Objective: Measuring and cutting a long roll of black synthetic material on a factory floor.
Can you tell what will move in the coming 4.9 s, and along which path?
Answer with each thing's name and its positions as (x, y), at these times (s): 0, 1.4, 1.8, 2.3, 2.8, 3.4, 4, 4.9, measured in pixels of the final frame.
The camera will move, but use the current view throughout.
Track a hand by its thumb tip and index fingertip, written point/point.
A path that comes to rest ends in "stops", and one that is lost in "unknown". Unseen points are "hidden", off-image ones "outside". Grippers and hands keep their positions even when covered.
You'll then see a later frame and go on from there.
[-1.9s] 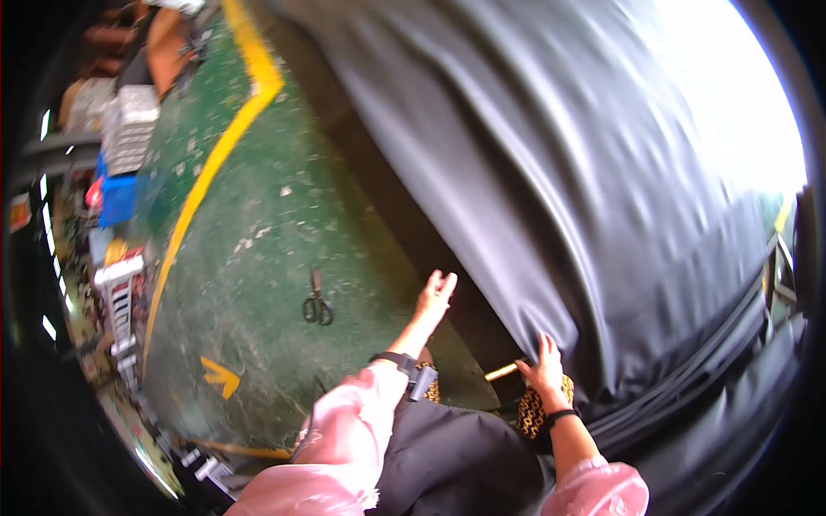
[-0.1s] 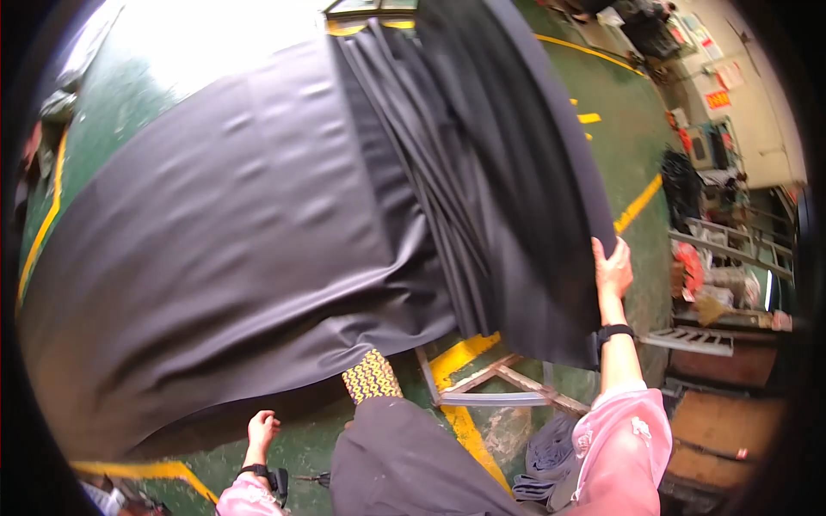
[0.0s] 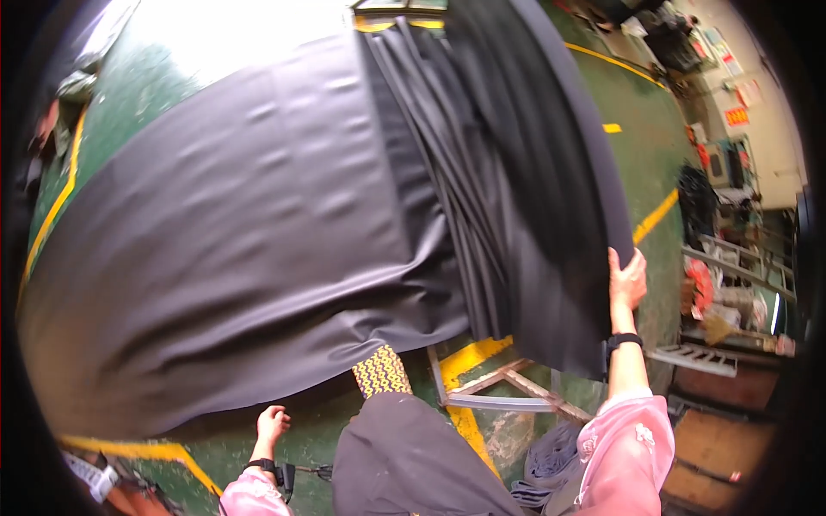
black synthetic material roll and sheet: (348, 219) (246, 316) (233, 324) (207, 323) (236, 309) (247, 331) (245, 332) (275, 321)
left hand: (281, 413)/(284, 409) (297, 395)/(302, 396) (299, 403)/(307, 409) (297, 392)/(306, 402) (297, 388)/(304, 393) (291, 393)/(299, 399) (255, 403)/(266, 406) (257, 406)/(266, 410)
right hand: (613, 250)/(638, 250) (446, 282)/(453, 254) (360, 381)/(335, 368) (340, 353)/(340, 350) (376, 326)/(380, 323) (370, 366)/(368, 362) (375, 360)/(371, 357) (371, 369)/(363, 366)

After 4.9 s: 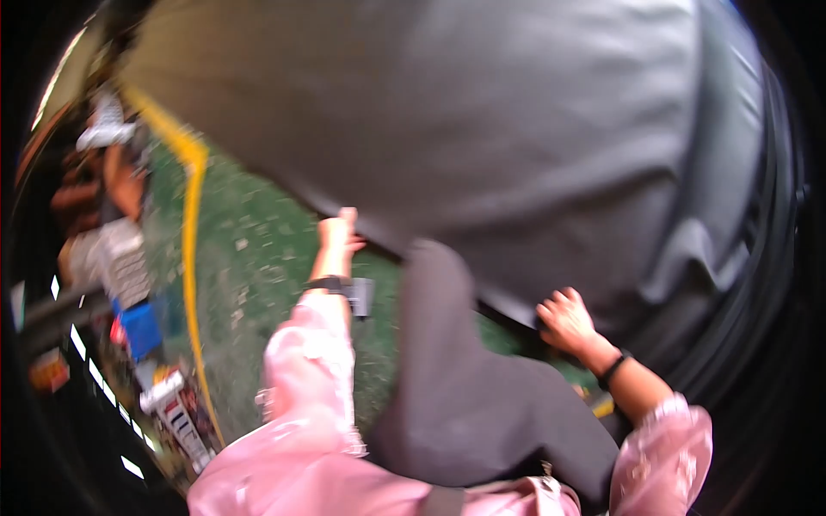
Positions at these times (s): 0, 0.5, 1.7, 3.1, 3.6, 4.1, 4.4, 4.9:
black synthetic material roll and sheet: (516, 142) (560, 221) (564, 160) (586, 226) (519, 191) (501, 188) (493, 183) (487, 181)
left hand: (350, 205)/(352, 221) (435, 290)/(430, 286) (546, 358)/(539, 341) (498, 304)/(523, 285) (522, 316)/(540, 305) (526, 321)/(525, 319) (522, 315)/(523, 314) (448, 274)/(449, 274)
right hand: (547, 332)/(548, 318) (538, 323)/(540, 318) (535, 322)/(535, 315) (575, 356)/(572, 355) (580, 340)/(575, 329) (581, 338)/(583, 326) (580, 338)/(576, 330) (582, 342)/(578, 338)

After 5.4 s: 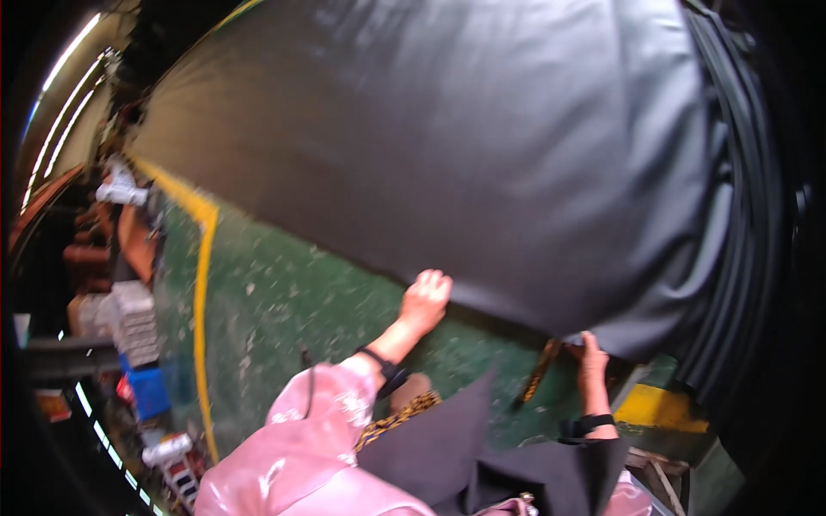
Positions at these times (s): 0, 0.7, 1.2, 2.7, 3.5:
black synthetic material roll and sheet: (490, 161) (586, 206) (587, 182) (613, 202) (615, 184)
long gold metal bar: (537, 372) (537, 372) (537, 372) (537, 372) (543, 338)
left hand: (439, 295)/(443, 286) (499, 304)/(522, 277) (498, 306)/(520, 278) (496, 303)/(520, 272) (503, 300)/(526, 271)
right hand: (587, 332)/(584, 331) (537, 339)/(553, 343) (563, 339)/(560, 350) (575, 344)/(575, 348) (565, 303)/(565, 306)

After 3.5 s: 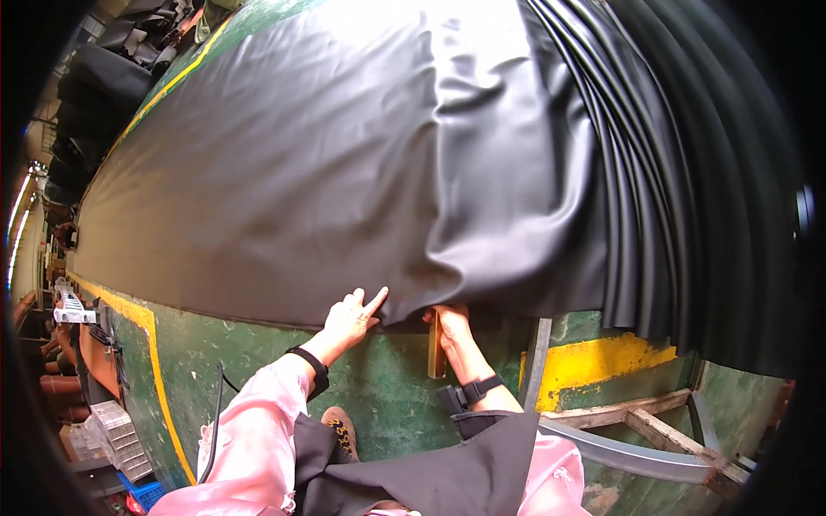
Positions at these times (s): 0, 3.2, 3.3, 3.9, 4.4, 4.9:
black synthetic material roll and sheet: (400, 181) (380, 198) stops
long gold metal bar: (436, 342) (604, 491) (608, 488) (427, 194) (288, 139) (216, 192)
left hand: (376, 321)/(385, 289) outside outside (385, 129)/(391, 140) (320, 278)/(333, 265) (269, 302)/(261, 296)

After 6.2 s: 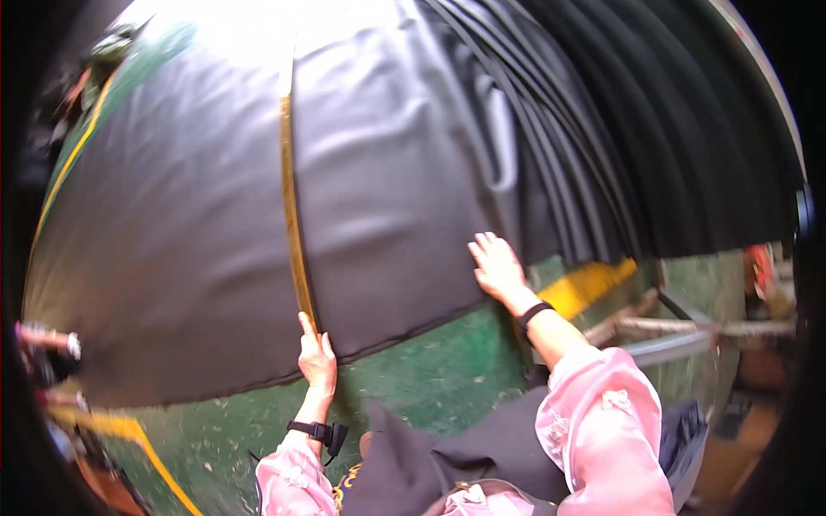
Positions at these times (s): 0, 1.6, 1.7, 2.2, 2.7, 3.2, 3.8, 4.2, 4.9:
black synthetic material roll and sheet: (374, 193) (374, 193) (374, 193) (374, 193) (411, 208) (532, 103) stops
long gold metal bar: (289, 193) (353, 196) (353, 196) (353, 196) (351, 216) (364, 169) (343, 132) stops
metal roll stand: (658, 333) (646, 326) (649, 326) (649, 318) (663, 311) stops
left hand: (326, 337)/(300, 315) (566, 305)/(542, 278) (572, 303)/(551, 278) (455, 313)/(466, 303) (381, 337)/(356, 309) (408, 319)/(391, 293) (396, 303)/(390, 294) (592, 199)/(593, 189) (769, 167)/(743, 136)
right hand: (476, 270)/(473, 245) (702, 324)/(701, 326) (706, 319)/(705, 322) (692, 321)/(695, 327) (501, 265)/(503, 271) (519, 283)/(522, 286) unknown

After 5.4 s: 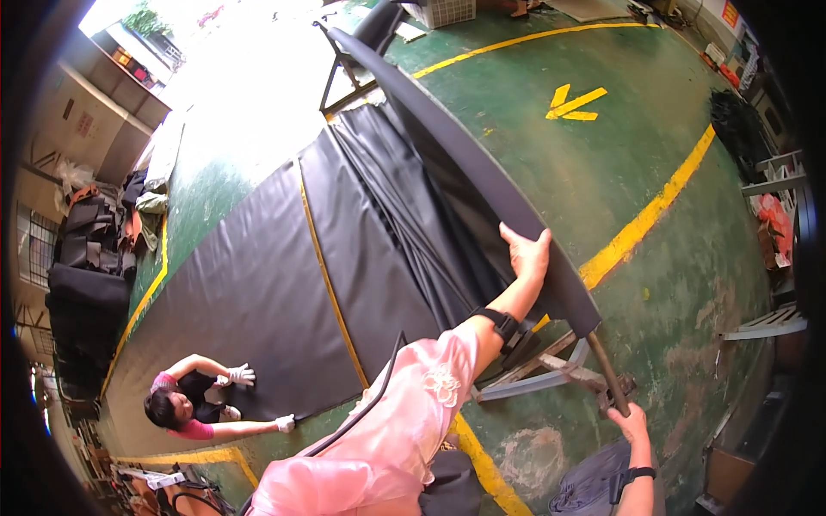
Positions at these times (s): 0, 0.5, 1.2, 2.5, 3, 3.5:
black synthetic material roll and sheet: (387, 232) (387, 234) (398, 256) (407, 271) (414, 253) (406, 245)
left hand: (547, 229)/(497, 221) (533, 228)/(495, 216) (545, 226)/(498, 215) (575, 337)/(522, 337) (541, 294)/(503, 274) (523, 313)/(499, 307)
right hand: (608, 412)/(619, 412) (595, 419)/(611, 423) (610, 410)/(622, 403) (581, 425)/(601, 387) (603, 427)/(613, 388) (678, 300)/(671, 291)

